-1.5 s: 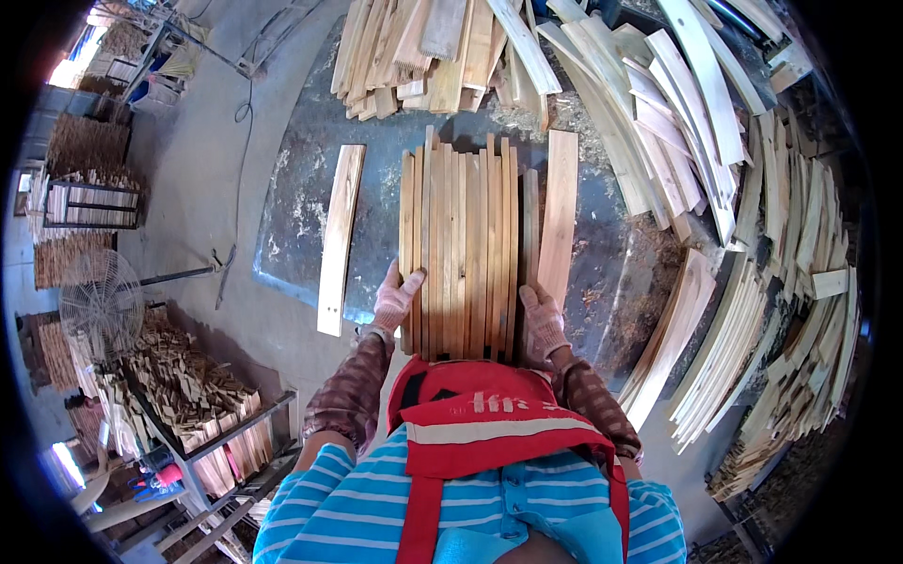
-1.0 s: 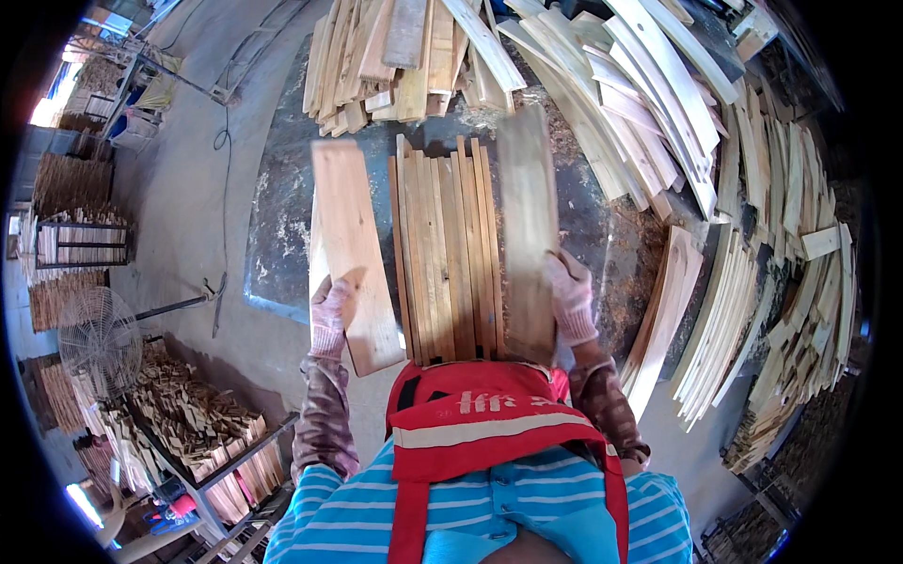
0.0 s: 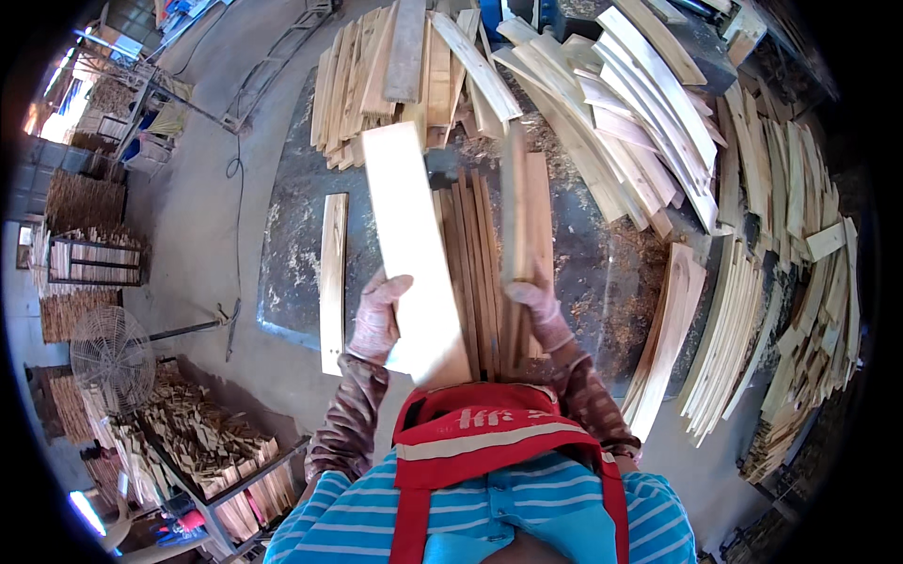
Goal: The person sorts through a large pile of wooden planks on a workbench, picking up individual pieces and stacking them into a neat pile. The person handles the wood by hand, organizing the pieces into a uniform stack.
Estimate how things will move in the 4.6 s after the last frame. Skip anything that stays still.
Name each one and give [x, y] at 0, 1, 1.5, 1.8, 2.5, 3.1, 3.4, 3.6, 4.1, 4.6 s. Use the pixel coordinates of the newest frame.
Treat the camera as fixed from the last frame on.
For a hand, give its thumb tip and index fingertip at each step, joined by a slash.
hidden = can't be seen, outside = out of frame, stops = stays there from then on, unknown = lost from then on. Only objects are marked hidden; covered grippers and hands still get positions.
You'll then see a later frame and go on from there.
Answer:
stack of planks on edge: [473, 268] [453, 283] [453, 281] [448, 280] [432, 287] [468, 278] [454, 286] [445, 288] [439, 272] [449, 259]
pale pinkish plank: [415, 254] [400, 267] [397, 259] [400, 272] hidden hidden hidden hidden hidden hidden
grey-toned plank: [515, 247] [509, 271] [501, 275] [524, 275] [343, 424] [421, 406] [453, 383] hidden hidden hidden
left hand: [403, 281]/[411, 258] [456, 293]/[399, 262] [460, 298]/[406, 261] [434, 295]/[389, 267] [345, 451]/[355, 438] [423, 407]/[424, 404] [437, 363]/[432, 359] [430, 357]/[424, 353] [434, 339]/[425, 332] [364, 322]/[355, 314]
right hand: [506, 289]/[523, 249] [501, 307]/[511, 270] [493, 310]/[505, 274] [516, 307]/[519, 269] [404, 429]/[374, 399] [478, 276]/[508, 234] [497, 274]/[517, 232] [500, 288]/[521, 241] [477, 306]/[510, 256] [547, 223]/[588, 186]

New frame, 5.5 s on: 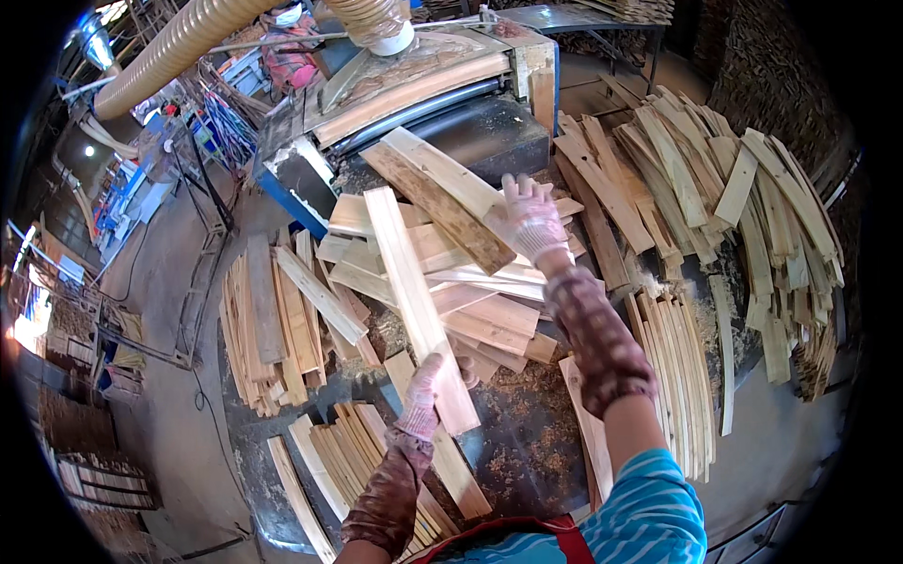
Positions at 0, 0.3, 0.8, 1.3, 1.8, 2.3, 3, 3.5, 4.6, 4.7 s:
long narrow pale plank: [418, 310] [397, 340] [407, 373] [432, 426] [265, 297] [293, 295] stops
long pale plank with dark knots: [454, 180] [484, 222] [539, 334] [540, 345] [536, 339] [357, 374] [440, 432] [433, 418] stops
brown mottled rough plank: [440, 207] [440, 207] [440, 207] [440, 207] [440, 207] [440, 207] [522, 361] [523, 377] [575, 421] [583, 432]
left hand: [435, 356]/[449, 345] [396, 382]/[429, 378] [406, 418]/[443, 419] [416, 454]/[454, 452] [322, 354]/[306, 334] [400, 449]/[397, 431] [466, 478]/[466, 477] [490, 443]/[494, 430] [544, 497]/[559, 468] [543, 496]/[558, 467]
right hand: [490, 214]/[508, 186] [492, 279]/[505, 271] [551, 405]/[548, 394] [553, 405]/[546, 403] [540, 420]/[535, 411] [468, 301]/[482, 278] [534, 433]/[529, 435] [522, 451]/[515, 448] [581, 428]/[593, 400] [580, 427]/[598, 396]

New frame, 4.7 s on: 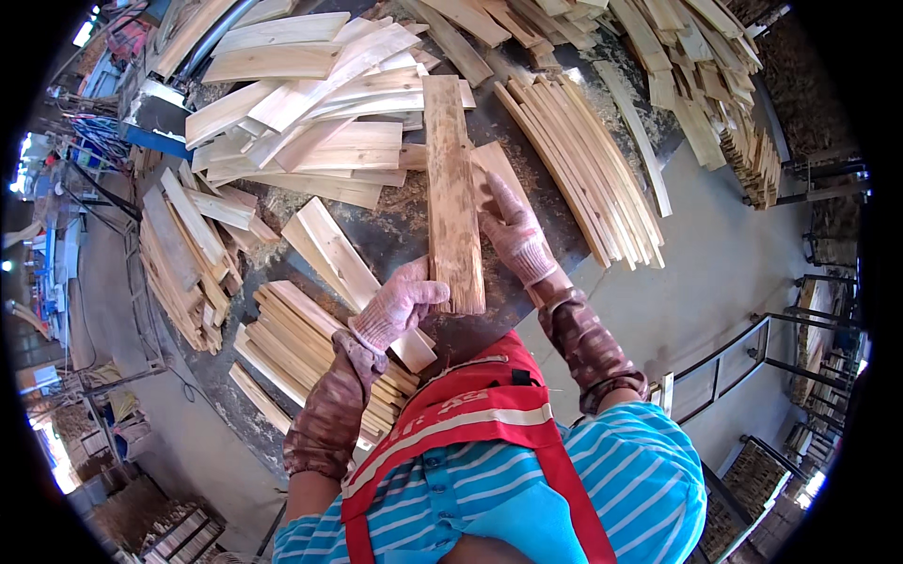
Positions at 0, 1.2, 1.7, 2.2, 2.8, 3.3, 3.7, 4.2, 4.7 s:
brown mottled rough plank: [453, 195] [473, 212] [456, 209] [422, 181] [410, 132] [447, 48] outside stops
wide pinkish plank with small knot: hidden [296, 82] [296, 82] [296, 82] [296, 82] [357, 23] [350, 52] [266, 60] [188, 67]
wide cream plank with round knot: hidden hidden hidden hidden [278, 13] [278, 13] [278, 13] [278, 13] [240, 65]
left hand: [448, 290]/[464, 260] [383, 262]/[408, 246] [457, 304]/[467, 281] [427, 270]/[433, 252] [431, 229]/[452, 230] [375, 169]/[373, 169] [350, 169]/[359, 176] [292, 178]/[291, 181] [310, 173]/[307, 172]
right hand: [477, 213]/[487, 178] [468, 178]/[460, 188] [455, 148]/[447, 166] [439, 238]/[426, 231] [404, 226]/[438, 162] [459, 130]/[478, 94] [423, 48]/[435, 29] [397, 43]/[401, 24] [321, 100]/[327, 53]

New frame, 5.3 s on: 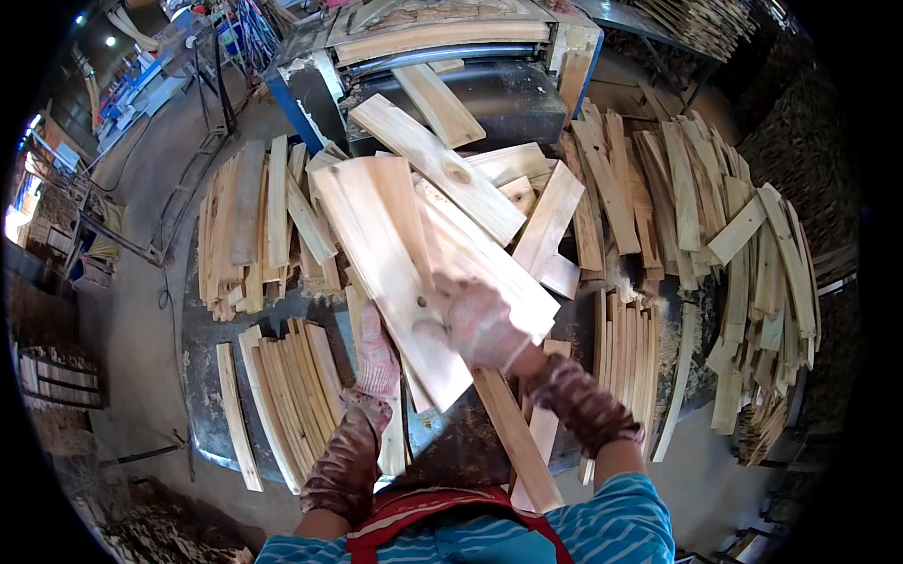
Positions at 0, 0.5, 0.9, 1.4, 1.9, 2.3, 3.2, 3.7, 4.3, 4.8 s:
stack of planks on edge: [293, 395] [293, 395] [293, 395] [293, 395] [293, 395] [293, 395] [299, 409] [292, 411] [297, 408] [312, 408]
wide pinkish plank with small knot: [406, 240] [343, 313] [225, 407] [239, 407] hidden hidden hidden hidden hidden hidden
wide cream plank with round knot: [388, 282] [348, 351] [230, 445] [255, 434] [274, 420] [264, 420] [263, 408] hidden hidden hidden
pale plank with large oval knot: [440, 166] [439, 196] [424, 189] [422, 250] [423, 307] [417, 289] [338, 343] [310, 365] [333, 398] [333, 398]
pair of wide whitish planks: [487, 268] [487, 268] [431, 286] [414, 291] [439, 274] [466, 289] [465, 302] [465, 302] [467, 302] [377, 344]
left hand: [363, 309]/[398, 288] [357, 366]/[353, 348] [235, 450]/[229, 439] [269, 437]/[267, 427] [293, 425]/[271, 416] [275, 412]/[284, 413] [294, 423]/[282, 426] [263, 424]/[269, 425] [263, 429]/[262, 427] [423, 400]/[418, 375]
right hand: [421, 327]/[430, 272] [503, 235]/[525, 206] [438, 271]/[475, 223] [498, 320]/[513, 268] [499, 323]/[511, 278] [477, 340]/[502, 295] [377, 408]/[386, 377] [319, 434]/[351, 403] [449, 317]/[445, 274] [383, 369]/[404, 329]

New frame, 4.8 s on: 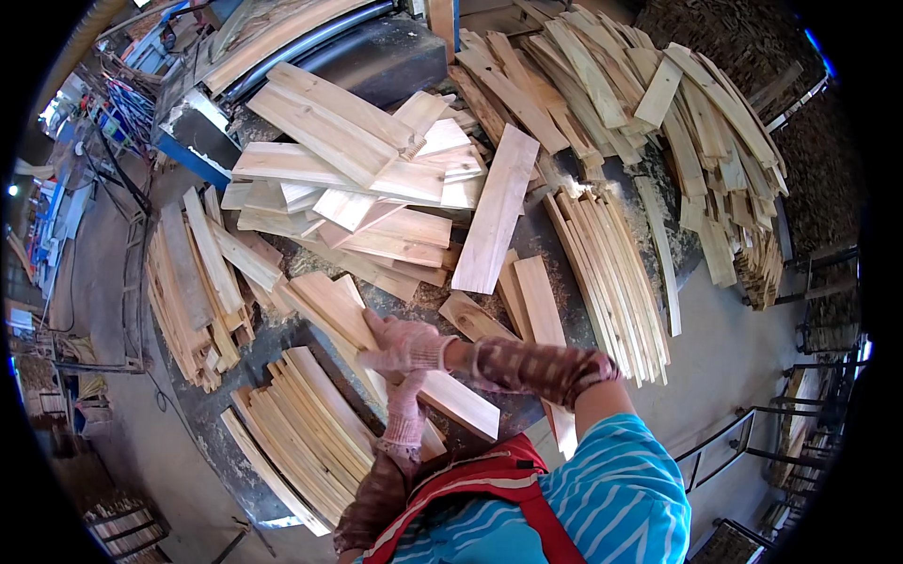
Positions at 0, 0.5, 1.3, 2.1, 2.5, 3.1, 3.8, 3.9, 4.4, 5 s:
stack of planks on edge: [308, 430] [308, 430] [312, 456] [307, 466] [322, 465] [326, 472] [326, 472] [326, 472] [326, 472] [337, 445]
pair of wide whitish planks: [353, 338] [280, 425] [292, 456] hidden hidden hidden hidden hidden hidden hidden
smooth pink plank: [495, 209] [490, 210] [371, 375] [338, 425] [342, 415] hidden hidden hidden hidden hidden
bunch of pinkish planks: hidden hidden hidden hidden [317, 476] [310, 464] [198, 482] [199, 466] [358, 425] hidden
bunch of tan planks: hidden hidden hidden hidden hidden [393, 375] [261, 430] [235, 434] [384, 399] [372, 395]
left hand: [423, 373]/[407, 351] [283, 451]/[282, 440] [298, 456]/[295, 458] [303, 464]/[289, 467] [342, 477]/[339, 487] [265, 419]/[263, 421] [146, 471]/[146, 453] [133, 445]/[137, 426] [293, 358]/[294, 358] [321, 498]/[327, 499]
right hand: [370, 360]/[373, 314] [465, 228]/[517, 214] [461, 404]/[448, 347] [377, 409]/[374, 387] [375, 402]/[377, 379] [413, 403]/[418, 393] [300, 456]/[295, 436] [279, 464]/[273, 439] [384, 412]/[392, 389] [412, 438]/[415, 396]

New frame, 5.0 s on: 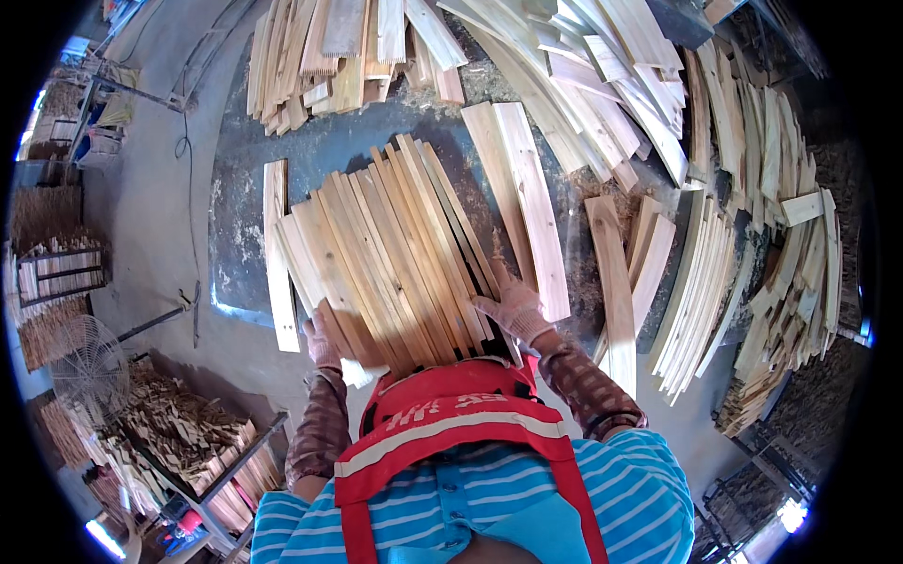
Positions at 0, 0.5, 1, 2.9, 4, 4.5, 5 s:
stack of planks on edge: [392, 261] [398, 262] [415, 252] [400, 244] stops
long reddish-tan plank: hidden hidden hidden hidden [515, 64] [287, 242] [333, 277]
long whitish plank: hidden hidden hidden hidden [615, 31] [604, 19] [571, 9]
left hand: [313, 311]/[313, 315] [342, 290]/[337, 288] [372, 289]/[361, 281] [407, 338]/[405, 328] [554, 121]/[548, 115] [318, 302]/[308, 286] [345, 318]/[352, 316]
right hand: [475, 299]/[501, 260] [468, 290]/[487, 271] [497, 281]/[507, 265] [492, 250]/[500, 236] [582, 168]/[593, 132] [646, 97]/[645, 65] [603, 75]/[606, 20]

